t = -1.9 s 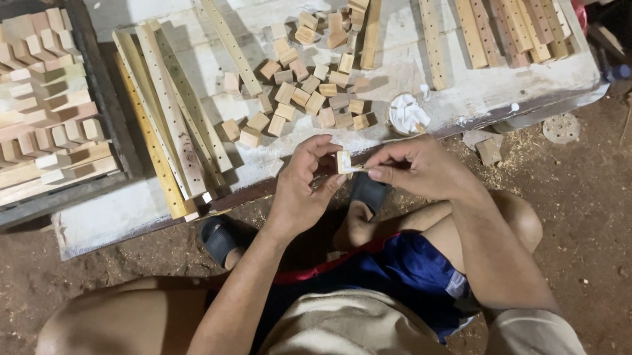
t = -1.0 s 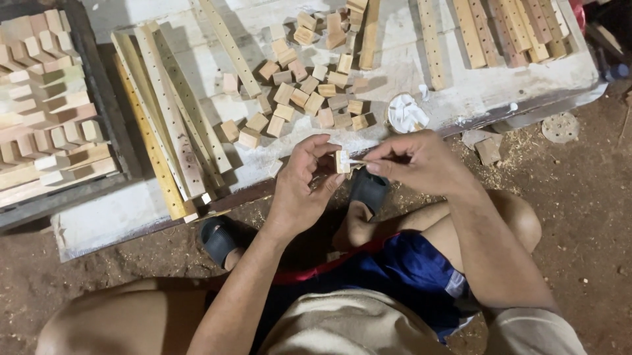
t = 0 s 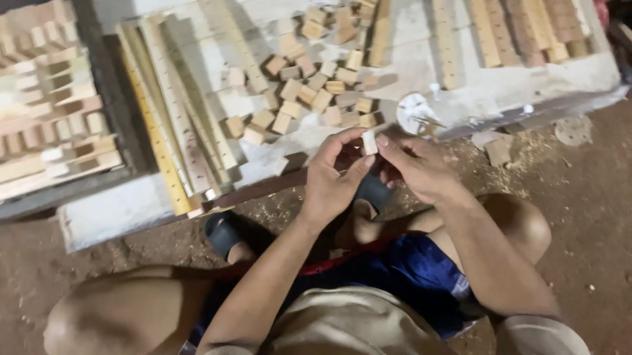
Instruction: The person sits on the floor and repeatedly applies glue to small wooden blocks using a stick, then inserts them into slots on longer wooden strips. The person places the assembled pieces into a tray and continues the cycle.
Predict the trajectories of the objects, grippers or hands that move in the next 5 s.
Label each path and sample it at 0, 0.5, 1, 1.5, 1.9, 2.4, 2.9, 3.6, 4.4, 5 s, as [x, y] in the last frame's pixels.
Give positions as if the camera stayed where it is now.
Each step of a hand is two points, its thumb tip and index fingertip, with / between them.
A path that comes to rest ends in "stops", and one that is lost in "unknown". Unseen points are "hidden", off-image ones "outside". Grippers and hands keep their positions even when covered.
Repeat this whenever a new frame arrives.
small pale wooden block: [369, 143] [294, 148] [255, 147] [288, 122] [312, 131] [329, 161] [316, 171] [314, 174] [308, 172] [309, 171]
long drilled wooden strip with a knot: [175, 108] [175, 108] [170, 106] [197, 79] [250, 135] [343, 192] [328, 188] [323, 190] [321, 187] [320, 184]
left hand: [370, 154]/[360, 127] [217, 152]/[197, 137] [210, 163]/[211, 171] [274, 170]/[268, 152] [226, 136]/[223, 121] [330, 182]/[321, 150] [327, 183]/[319, 154] [318, 183]/[308, 155] [321, 179]/[309, 150] [322, 179]/[312, 154]
right hand: [381, 138]/[376, 159] [300, 148]/[307, 163] [258, 147]/[265, 160] [286, 126]/[291, 126] [317, 142]/[323, 136] [333, 170]/[343, 163] [332, 177]/[334, 171] [323, 176]/[330, 183] [326, 178]/[330, 177] [325, 175]/[327, 175]

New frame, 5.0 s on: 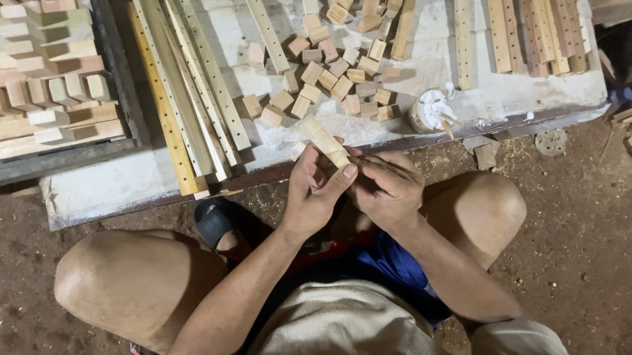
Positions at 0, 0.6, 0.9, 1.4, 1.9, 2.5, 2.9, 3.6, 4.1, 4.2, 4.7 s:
small pale wooden block: [340, 159] [332, 156] [332, 158] [286, 235] [337, 242] [363, 223] [399, 231] hidden hidden hidden hidden
small pale wooden block: [297, 150] [297, 150] [297, 150] [297, 150] [297, 150] [327, 132] [357, 160] [334, 175] stops
long drilled wooden strip with a knot: [353, 173] [343, 166] [334, 161] [296, 173] [301, 195] [315, 184] [353, 190] [349, 192] stops
left hand: [355, 167]/[343, 141] [344, 161]/[331, 139] [319, 186]/[310, 133] [300, 197]/[303, 188] [279, 160]/[287, 161] [294, 168]/[288, 146] [335, 181]/[326, 156] [339, 180]/[331, 157] [336, 180]/[328, 155] stops
right hand: [353, 164]/[356, 164] [336, 165]/[344, 152] [351, 175]/[354, 159] [325, 156]/[330, 141] [306, 192]/[320, 204] [328, 150]/[338, 130] [355, 177]/[363, 161] [361, 185]/[354, 173] [349, 175]/[351, 172] [348, 177]/[349, 173] [349, 179]/[352, 178]

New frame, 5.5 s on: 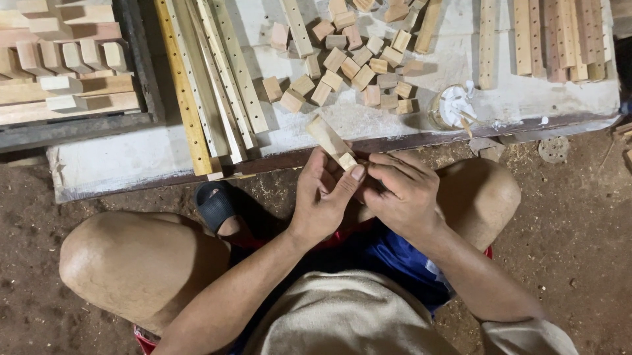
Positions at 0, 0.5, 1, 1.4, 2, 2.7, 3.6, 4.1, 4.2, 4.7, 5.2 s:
small pale wooden block: hidden hidden hidden [234, 108] [150, 81] outside outside hidden hidden hidden hidden
small pale wooden block: [347, 161] [337, 159] [199, 141] outside outside outside outside outside outside outside hidden
long drilled wooden strip with a knot: [360, 179] [350, 175] [279, 145] [150, 79] [42, 60] outside outside outside outside outside hidden
left hand: [355, 167]/[348, 143] [343, 168]/[342, 157] [244, 123]/[243, 118] [123, 85]/[127, 63] outside outside outside outside outside outside outside
right hand: [367, 172]/[368, 171] [353, 170]/[358, 161] [302, 160]/[314, 141] [151, 106]/[151, 75] [48, 77]/[51, 64] outside outside outside outside outside outside

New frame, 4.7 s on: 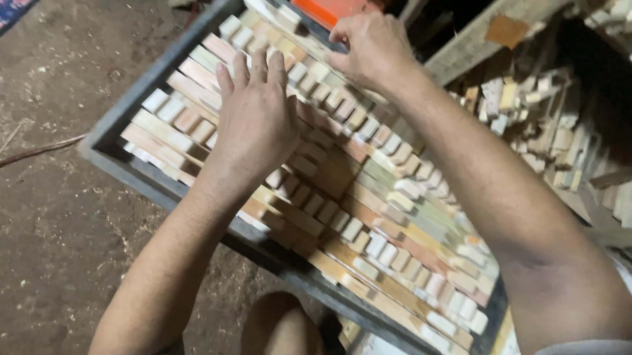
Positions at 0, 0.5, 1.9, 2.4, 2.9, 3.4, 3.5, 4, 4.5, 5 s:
left hand: [291, 101]/[275, 53] [500, 264]/[486, 195] outside outside outside outside outside outside outside outside
right hand: [323, 57]/[330, 42] [454, 198]/[455, 184] outside outside outside outside outside outside outside outside

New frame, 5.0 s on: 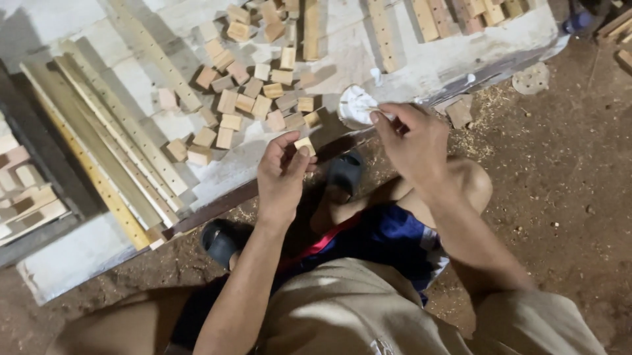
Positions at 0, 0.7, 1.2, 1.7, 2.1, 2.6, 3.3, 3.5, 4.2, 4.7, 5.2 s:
thin glue stick: [375, 111] [372, 93] [371, 98] [351, 134] [350, 153] [349, 140] [347, 153] [344, 160] [372, 101] [383, 99] [360, 142]
small pale wooden block: [304, 147] [320, 141] [321, 139] [331, 138] [327, 143] [327, 149] [324, 150] [323, 153] [247, 164] [244, 170] [241, 176]
small pale wooden block: [312, 119] [312, 119] [312, 119] [312, 119] [312, 119] [312, 119] [312, 119] [312, 119] [312, 119] [312, 119] [311, 148]
left hand: [304, 149]/[296, 135] [321, 144]/[313, 131] [320, 142]/[312, 130] [323, 143]/[331, 119] [318, 146]/[329, 122] [319, 152]/[330, 131] [317, 153]/[327, 131] [315, 155]/[325, 135] [251, 170]/[241, 159] [273, 170]/[239, 162] [317, 162]/[302, 137]
right hand: [372, 113]/[378, 108] [382, 96]/[380, 110] [392, 106]/[400, 122] [365, 143]/[360, 139] [365, 154]/[359, 152] [366, 142]/[363, 148] [361, 159]/[356, 159] [357, 163]/[354, 167] [389, 104]/[398, 117] [397, 109]/[396, 107] [372, 150]/[369, 151]

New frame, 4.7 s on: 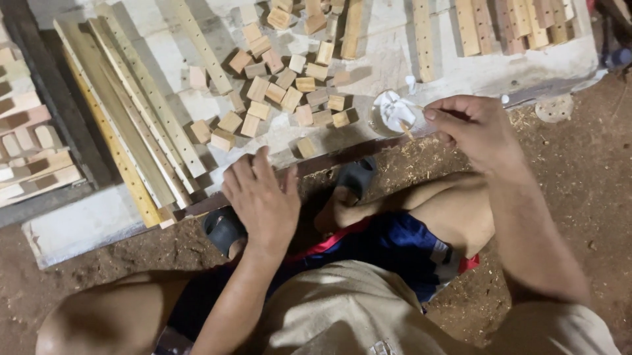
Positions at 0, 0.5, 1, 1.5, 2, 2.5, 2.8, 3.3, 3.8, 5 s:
thin glue stick: [417, 107] [389, 148] [370, 163] [368, 170] [370, 160] [381, 154] [403, 110] [405, 119] stops
small pale wooden block: [305, 147] [339, 148] [351, 162] [350, 166] [350, 166] [359, 163] [377, 129] [325, 145] [223, 162] [231, 195]
long pale drilled wooden strip: [139, 122] [139, 122] [139, 122] [139, 122] [139, 122] [139, 122] [139, 122] [139, 122] [139, 122] [178, 133]
left hand: [295, 164]/[263, 151] [344, 162]/[331, 135] [351, 174]/[348, 145] [352, 178]/[350, 146] [351, 177]/[350, 144] [357, 177]/[356, 147] [380, 140]/[366, 116] [330, 161]/[314, 134] [199, 196]/[187, 188] [174, 161]/[186, 151]
right hand: [430, 120]/[429, 118] [402, 158]/[397, 158] [384, 165]/[378, 163] [383, 173]/[380, 180] [385, 169]/[380, 164] [397, 152]/[391, 153] [409, 118]/[410, 113] [341, 146]/[334, 156] [231, 167]/[243, 172] [239, 203]/[250, 200]

